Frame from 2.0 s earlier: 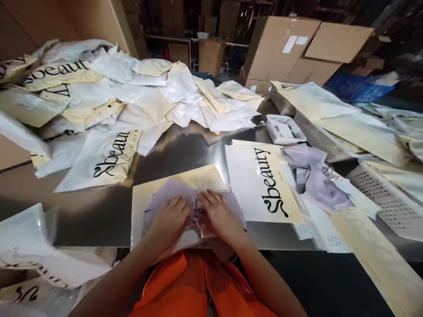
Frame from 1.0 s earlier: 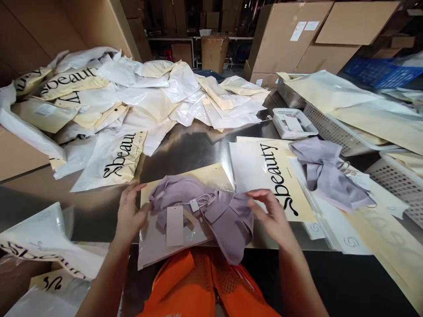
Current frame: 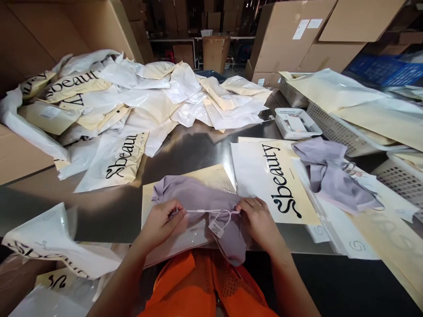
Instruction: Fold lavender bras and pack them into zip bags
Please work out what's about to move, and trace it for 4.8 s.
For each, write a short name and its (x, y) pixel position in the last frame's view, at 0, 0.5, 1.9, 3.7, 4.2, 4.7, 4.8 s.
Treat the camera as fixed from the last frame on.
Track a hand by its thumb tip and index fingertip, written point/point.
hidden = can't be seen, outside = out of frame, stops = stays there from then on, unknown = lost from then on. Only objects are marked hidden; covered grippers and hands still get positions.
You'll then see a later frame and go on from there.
lavender bra with tags: (202, 204) (207, 205) (207, 214) (199, 202) (204, 219) (205, 209) (205, 210)
left hand: (184, 208)/(181, 216) (183, 215)/(193, 208) (168, 227)/(166, 213) unknown
right hand: (247, 214)/(237, 213) (200, 222)/(191, 206) (215, 198)/(213, 204) (367, 194)/(359, 193) (319, 184)/(315, 184) (298, 172)/(306, 159) (294, 171)/(305, 156)

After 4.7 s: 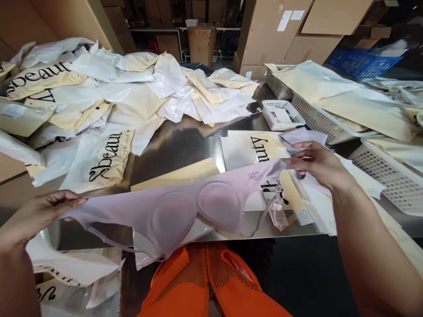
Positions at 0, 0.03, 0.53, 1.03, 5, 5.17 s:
lavender bra with tags: (196, 204) (196, 205) (192, 210) (197, 207) (214, 186) (215, 187)
white and yellow zip bag with label: (178, 192) (178, 192) (178, 192) (178, 192) (212, 172) (213, 175)
left hand: (86, 198)/(83, 200) (86, 198)/(83, 200) (149, 191)/(149, 180) (178, 180)/(180, 174) (185, 202)/(188, 185) (180, 194)/(181, 180)
right hand: (284, 161)/(291, 148) (281, 160)/(290, 145) (218, 174)/(217, 159) (199, 239)/(187, 228) (223, 180)/(221, 183) (236, 203)/(240, 206)

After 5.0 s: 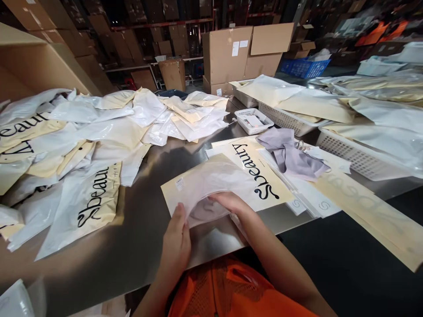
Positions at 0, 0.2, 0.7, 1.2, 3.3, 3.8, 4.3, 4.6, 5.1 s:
white and yellow zip bag with label: (204, 185) (206, 188) (205, 186) (202, 192) hidden (419, 20) hidden hidden hidden
white and yellow Sbeauty zip bag with label: (83, 204) (83, 204) (83, 204) (83, 204) (83, 204) (83, 204) (83, 204) (67, 206) (63, 241)
left hand: (183, 222)/(183, 204) (177, 215)/(176, 201) (181, 217)/(181, 203) (181, 233)/(174, 227) unknown
right hand: (215, 190)/(214, 194) (232, 210)/(238, 212) (227, 204)/(225, 199) unknown

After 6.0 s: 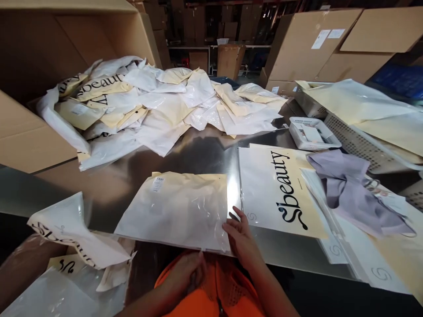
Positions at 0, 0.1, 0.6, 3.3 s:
white and yellow Sbeauty zip bag with label: (180, 210) (177, 210) (197, 202) (89, 234)
right hand: (225, 222)/(231, 209) (224, 222)/(224, 213) (242, 217)/(246, 227) (261, 184)/(274, 164)

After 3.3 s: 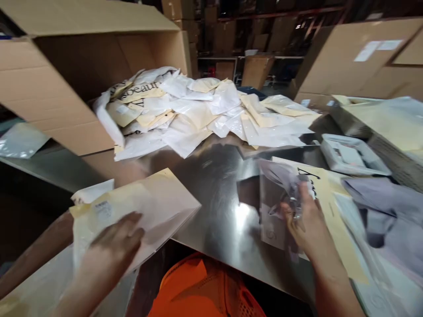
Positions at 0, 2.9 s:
lavender bra with tags: (284, 203) (259, 179)
left hand: (132, 235)/(139, 235) (189, 192)/(191, 197)
right hand: (285, 202)/(302, 182) (276, 210)/(286, 202)

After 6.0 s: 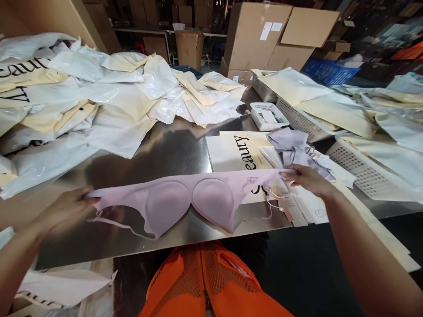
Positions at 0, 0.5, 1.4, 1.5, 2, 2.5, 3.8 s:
lavender bra with tags: (190, 198) (197, 197) (191, 201) (192, 199) (239, 152) (296, 164) (226, 211)
white and yellow Sbeauty zip bag: (238, 158) (238, 158) (238, 158) (238, 158) (233, 203) (180, 179) (191, 188)
left hand: (100, 189)/(89, 194) (93, 178)/(87, 173) (160, 156)/(163, 156) (155, 159)/(158, 158) (188, 184)/(195, 178) (190, 192)/(194, 188) (193, 214)/(202, 202)
right hand: (278, 174)/(284, 176) (280, 145)/(286, 141) (199, 206)/(187, 191) (193, 199)/(181, 188) (270, 133)/(245, 134) (357, 147)/(319, 139) (244, 181)/(231, 185)

